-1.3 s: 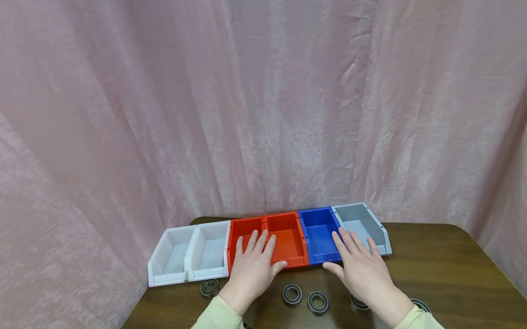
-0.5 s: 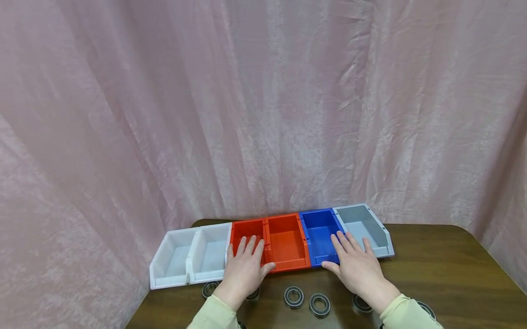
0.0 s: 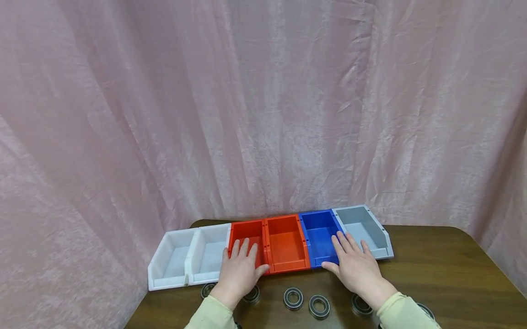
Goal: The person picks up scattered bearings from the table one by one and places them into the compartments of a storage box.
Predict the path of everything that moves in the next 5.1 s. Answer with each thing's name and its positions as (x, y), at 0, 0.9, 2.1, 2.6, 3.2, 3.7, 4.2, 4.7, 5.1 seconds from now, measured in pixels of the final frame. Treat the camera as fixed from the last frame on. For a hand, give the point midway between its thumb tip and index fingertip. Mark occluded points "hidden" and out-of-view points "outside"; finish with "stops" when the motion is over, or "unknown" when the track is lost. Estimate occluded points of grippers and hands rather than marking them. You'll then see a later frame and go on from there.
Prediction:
row of joined white, red, blue and gray storage bins: (269, 246) (269, 246) (275, 246) (282, 246) (289, 245) (295, 246) (299, 246) (302, 246) (304, 246)
left hand: (260, 255) (249, 257) (253, 255) (258, 254) (265, 252) (270, 252) (274, 252) (277, 251) (279, 251)
right hand: (324, 250) (328, 248) (335, 252) (342, 253) (351, 254) (357, 256) (363, 258) (366, 261) (368, 261)

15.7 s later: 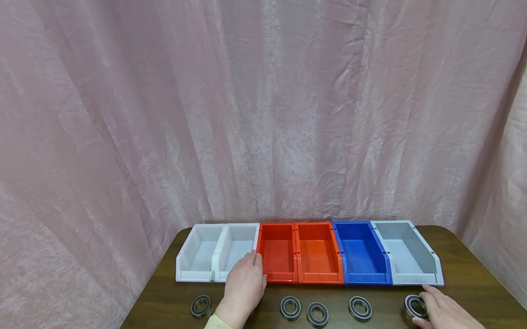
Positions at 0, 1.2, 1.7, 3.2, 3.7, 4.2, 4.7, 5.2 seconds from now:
steel ball bearing with black seal: (417, 306) (416, 269) (416, 260) (403, 249) (401, 249) (399, 250) stops
right hand: (411, 312) (411, 271) (409, 261) (402, 252) (401, 251) stops

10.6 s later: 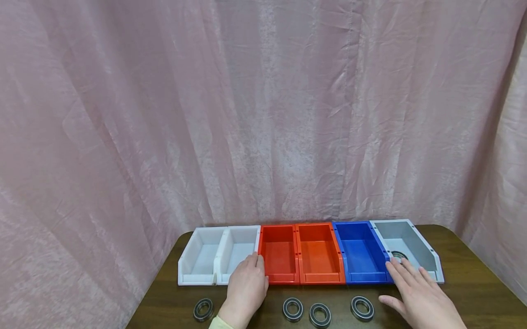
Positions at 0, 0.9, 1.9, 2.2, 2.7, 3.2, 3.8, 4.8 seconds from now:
right hand: (377, 280) (363, 295) (359, 304) (359, 309) stops

